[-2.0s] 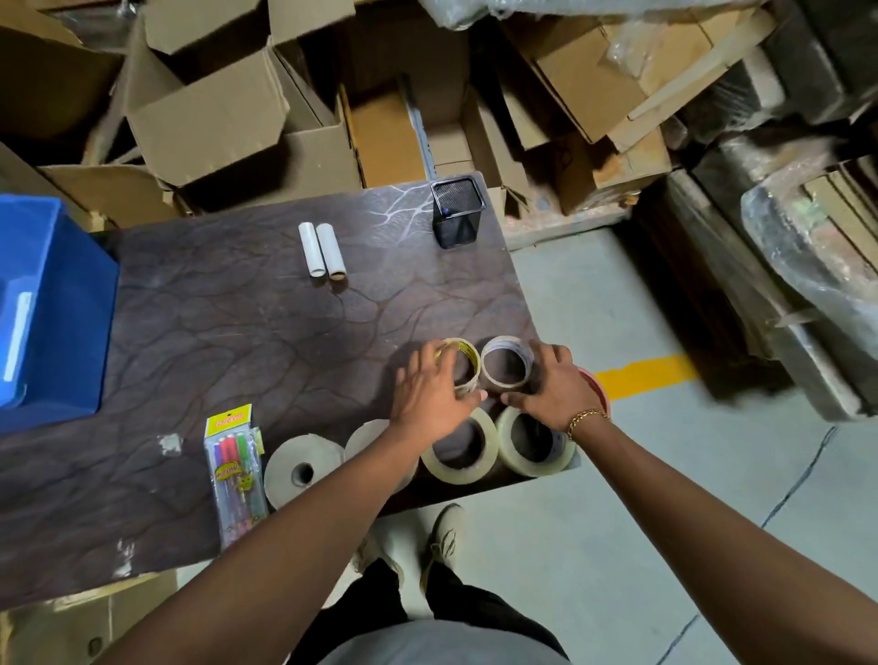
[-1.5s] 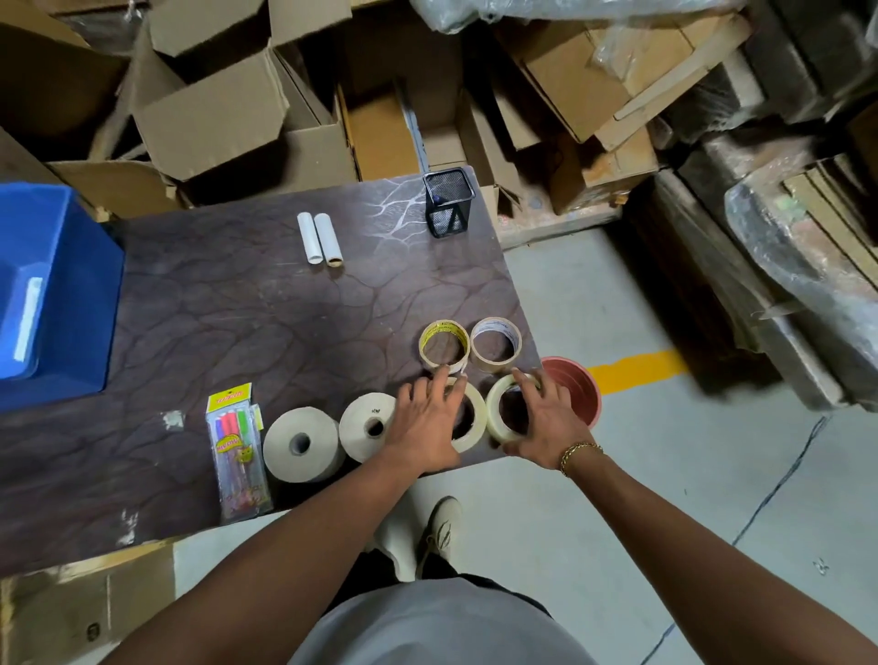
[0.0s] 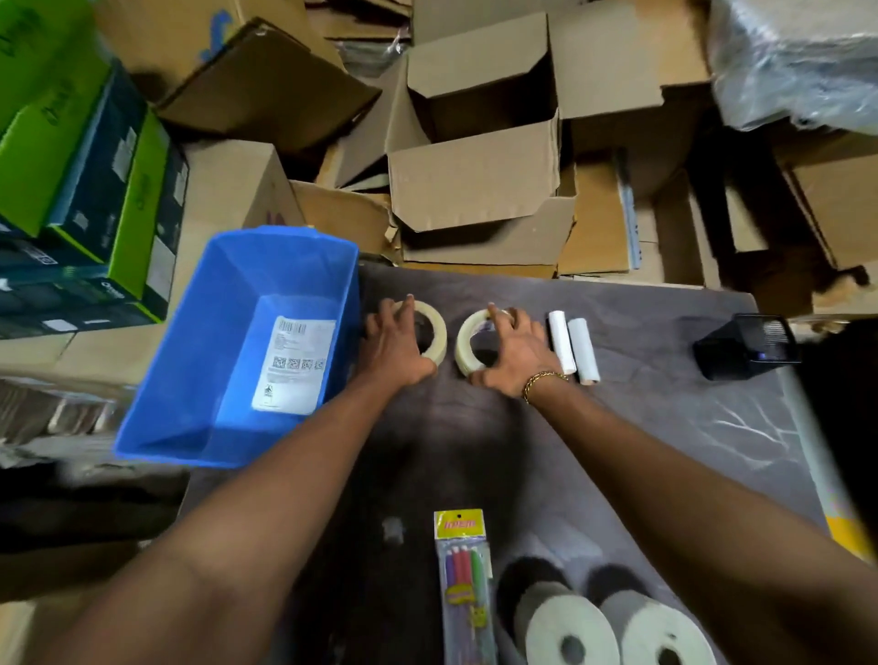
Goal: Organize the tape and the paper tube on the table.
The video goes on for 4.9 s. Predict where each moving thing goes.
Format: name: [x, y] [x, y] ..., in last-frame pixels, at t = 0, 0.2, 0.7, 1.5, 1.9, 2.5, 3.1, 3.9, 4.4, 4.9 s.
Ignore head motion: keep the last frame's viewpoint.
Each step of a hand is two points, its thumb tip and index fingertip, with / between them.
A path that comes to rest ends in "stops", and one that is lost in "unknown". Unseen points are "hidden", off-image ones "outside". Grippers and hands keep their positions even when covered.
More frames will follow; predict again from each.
clear tape roll with plain core: [414, 336] [410, 321] [401, 320] stops
clear tape roll with printed white core: [487, 344] [476, 328] stops
slim white paper tube: [562, 343] [562, 343] [562, 343] [561, 336] [558, 340] [580, 359] [756, 528] [757, 630] stops
wider white paper tube: [584, 351] [584, 351] [584, 351] [581, 347] [578, 350] [626, 368] [815, 543] [790, 648] stops
left hand: [432, 369]/[412, 293] [426, 352]/[408, 281] [454, 343]/[431, 288] [570, 361]/[577, 347] [572, 369]/[568, 355] [593, 407]/[595, 381] [814, 624]/[798, 578] outside/[798, 663] outside outside/[560, 591]
right hand: [471, 377]/[493, 302] [459, 359]/[482, 289] [480, 362]/[508, 304] [576, 387]/[577, 351] [573, 388]/[572, 358] [628, 421]/[617, 379] [858, 659]/[818, 581] outside outside/[757, 638] outside/[661, 601]

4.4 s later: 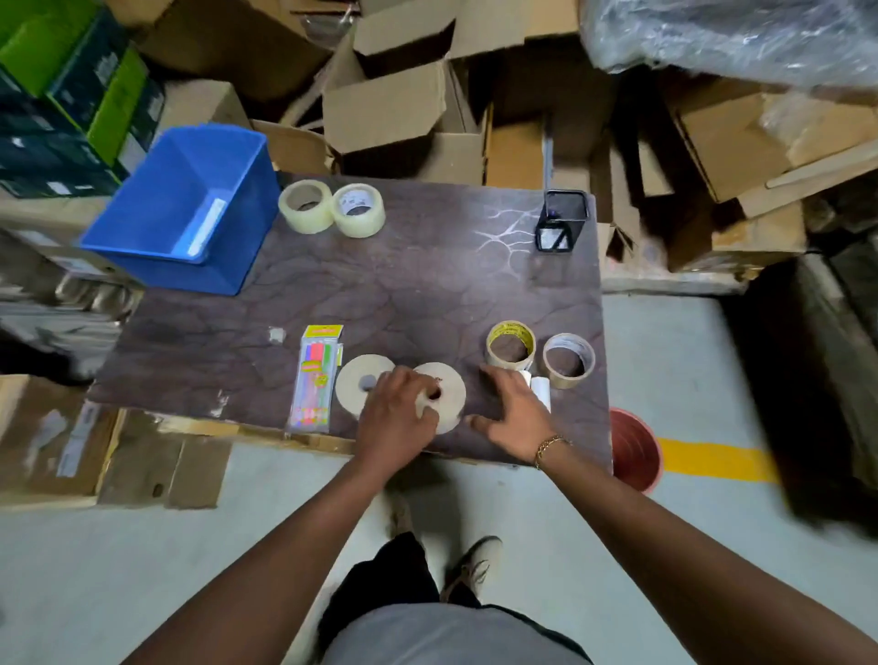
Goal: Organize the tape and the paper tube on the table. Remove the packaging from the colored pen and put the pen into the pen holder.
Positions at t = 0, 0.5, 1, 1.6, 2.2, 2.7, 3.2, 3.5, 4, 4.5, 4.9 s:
white label roll with pale core: [366, 384] [371, 387] [398, 270] [424, 198] stops
white label roll with brown core: [435, 395] [428, 394] [448, 290] [472, 208] stops
pen packet with yellow header: [316, 378] [316, 378] [316, 378] [316, 378] [316, 378] [322, 380] [324, 380] [322, 378] [357, 315] [380, 250] [374, 234]
left hand: [430, 410]/[433, 384] [394, 418]/[362, 348] [407, 291]/[390, 236] [432, 215]/[420, 171] [420, 227]/[410, 192] [327, 334]/[324, 322] [292, 390]/[303, 382] [291, 402]/[295, 390] [330, 323]/[337, 312] [383, 263]/[396, 244] [372, 260]/[387, 232]
right hand: [467, 420]/[482, 368] [408, 437]/[431, 356] [433, 311]/[453, 258] [451, 219]/[476, 183] [450, 235]/[487, 200] [377, 368]/[384, 344] [315, 418]/[311, 403] [310, 417]/[303, 402] [342, 351]/[334, 330] [379, 309]/[369, 277] [375, 289]/[352, 277]

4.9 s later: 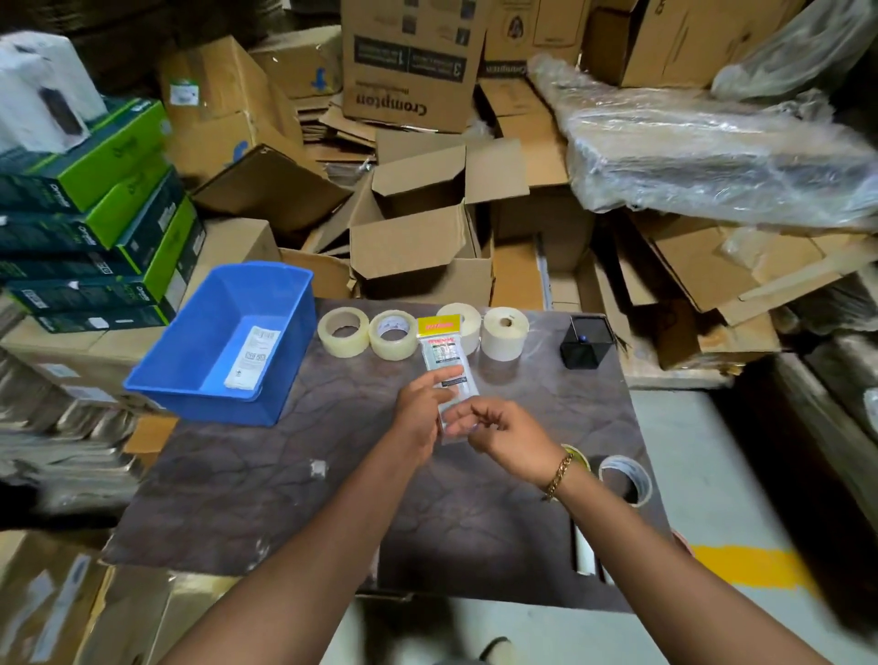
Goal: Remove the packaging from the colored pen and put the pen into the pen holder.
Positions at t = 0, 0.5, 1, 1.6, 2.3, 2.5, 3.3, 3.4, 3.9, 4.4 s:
pen packet with yellow header: [449, 374] [447, 331] [457, 310] [454, 292] [499, 329] [506, 344] [517, 472] [520, 480] [522, 488] [522, 488]
bunch of pens, red, green and purple: hidden hidden [451, 378] [462, 377] [499, 423] [511, 405] [633, 429] [634, 418] [650, 308] [620, 315]
left hand: [450, 400]/[465, 374] [448, 358]/[459, 333] [456, 341]/[471, 318] [460, 325]/[473, 297] [500, 364]/[514, 337] [506, 368]/[519, 342] [524, 488]/[534, 481] [530, 485]/[528, 485] [565, 382]/[563, 381] [586, 317]/[571, 321]
right hand: [472, 438]/[445, 424] [459, 435]/[437, 404] [461, 416]/[447, 382] [463, 398]/[447, 368] [479, 395]/[482, 389] [486, 406]/[491, 419] [623, 398]/[623, 427] [627, 385]/[621, 414] [647, 283]/[630, 304] [600, 300]/[598, 314]

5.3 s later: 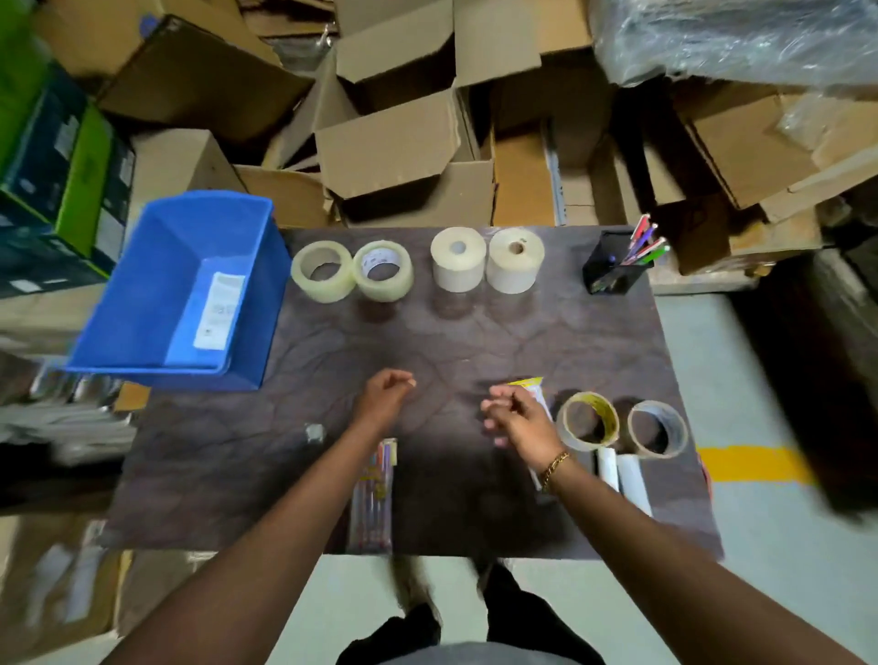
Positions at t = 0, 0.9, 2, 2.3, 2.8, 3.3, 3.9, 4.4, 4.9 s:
second pen packet with yellow header: [373, 496] [409, 462] [429, 319] [451, 307] [460, 283] [481, 311] [516, 407] [540, 442] [540, 442]
bunch of pens, orange, blue and purple: hidden hidden hidden [459, 394] [463, 411] [482, 443] [639, 442] [678, 347] [699, 195]
left hand: [412, 387]/[415, 381] [386, 472]/[393, 455] [421, 343]/[439, 305] [443, 348]/[465, 313] [456, 322]/[478, 292] [473, 342]/[496, 314] [506, 423]/[528, 414] [550, 432]/[541, 431] [602, 323]/[600, 325]
right hand: [485, 407]/[490, 396] [395, 499]/[403, 476] [433, 441]/[412, 421] [443, 428]/[420, 393] [446, 433]/[423, 400] [441, 402]/[444, 390] [614, 397]/[629, 442] [677, 300]/[670, 345] [700, 156]/[671, 195]

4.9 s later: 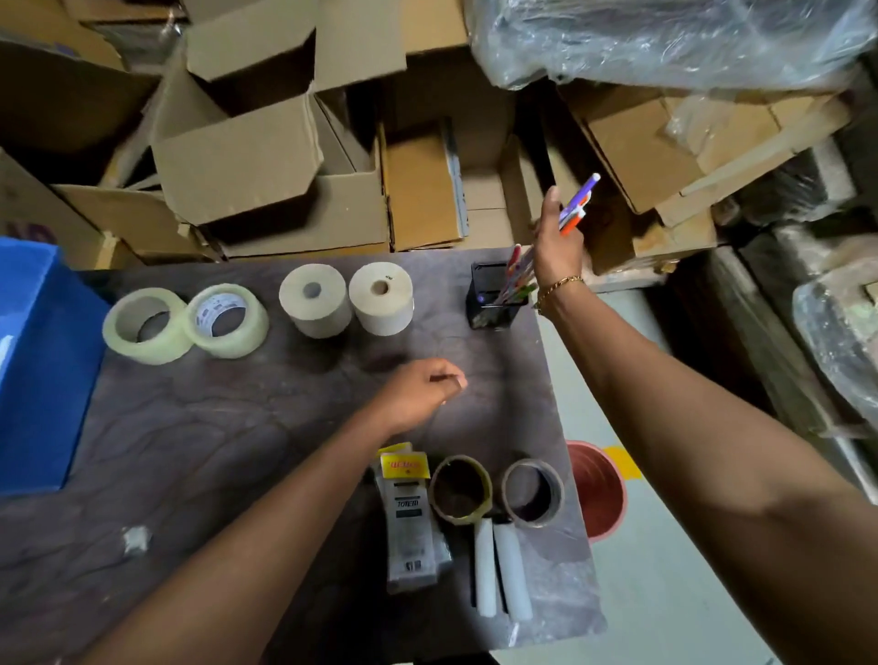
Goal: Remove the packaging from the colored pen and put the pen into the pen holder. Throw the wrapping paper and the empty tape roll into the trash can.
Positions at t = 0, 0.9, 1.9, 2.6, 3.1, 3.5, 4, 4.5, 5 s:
slim white paper tube: [484, 566] [484, 566] [484, 566] [416, 588] [395, 599] [491, 547] [718, 513] [720, 531] [653, 502]
wider white paper tube: [512, 572] [512, 572] [512, 572] [438, 576] [424, 570] [527, 521] [741, 490] [730, 509] hidden
pen packet with yellow header: [418, 510] [418, 510] [418, 510] [395, 514] [390, 509] [489, 437] [683, 418] [679, 462] [605, 477]
second pen packet with yellow header: [407, 521] [407, 521] [407, 521] [394, 557] [389, 555] [495, 496] [729, 465] [723, 490] [629, 487]
bunch of pens, orange, blue and purple: [556, 233] [515, 266] stops
left hand: [464, 381]/[465, 382] [474, 374]/[476, 370] [387, 485]/[387, 483] [397, 595]/[407, 574] [390, 593]/[384, 563] [493, 532]/[518, 505] [730, 505]/[751, 457] [735, 525]/[738, 486] [643, 505]/[643, 486]
right hand: [553, 189]/[530, 231] [499, 247]/[511, 246] [556, 478]/[555, 480] [430, 582]/[426, 586] [414, 576]/[414, 576] [518, 544]/[531, 486] [760, 514]/[771, 464] [743, 521]/[731, 493] [643, 504]/[632, 491]

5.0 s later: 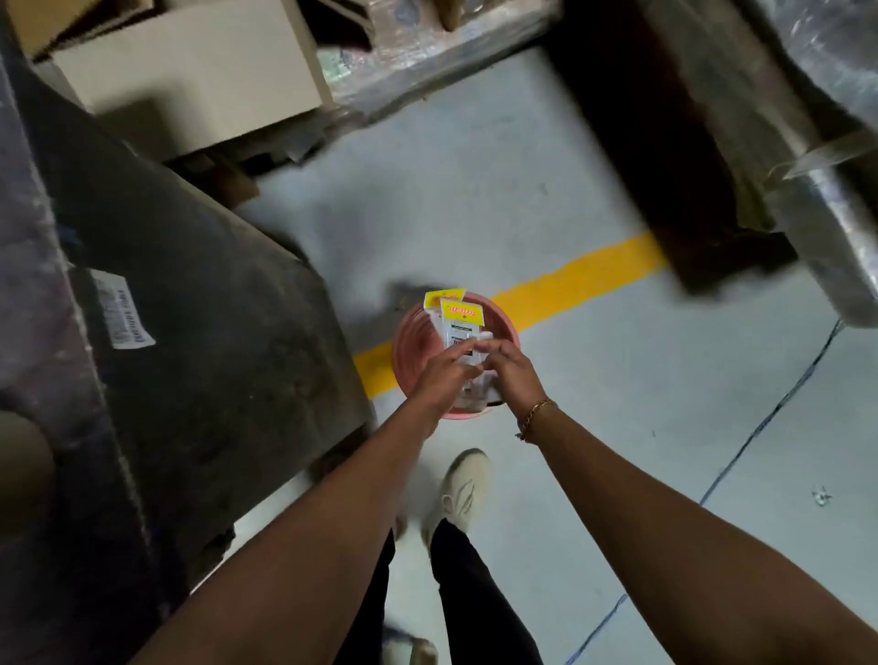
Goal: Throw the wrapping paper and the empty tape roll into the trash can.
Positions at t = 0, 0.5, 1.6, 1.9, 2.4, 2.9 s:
empty tape core with yellow lining: hidden hidden outside outside outside [327, 372]
empty tape core with white lining: hidden hidden outside outside [46, 417] [491, 348]
slim white paper tube: [462, 375] [465, 346] hidden hidden hidden hidden
left hand: [480, 371]/[483, 341] [467, 364]/[436, 334] outside outside outside [342, 469]/[294, 317]
right hand: [489, 366]/[474, 351] [470, 357]/[474, 338] outside outside outside [463, 417]/[483, 279]

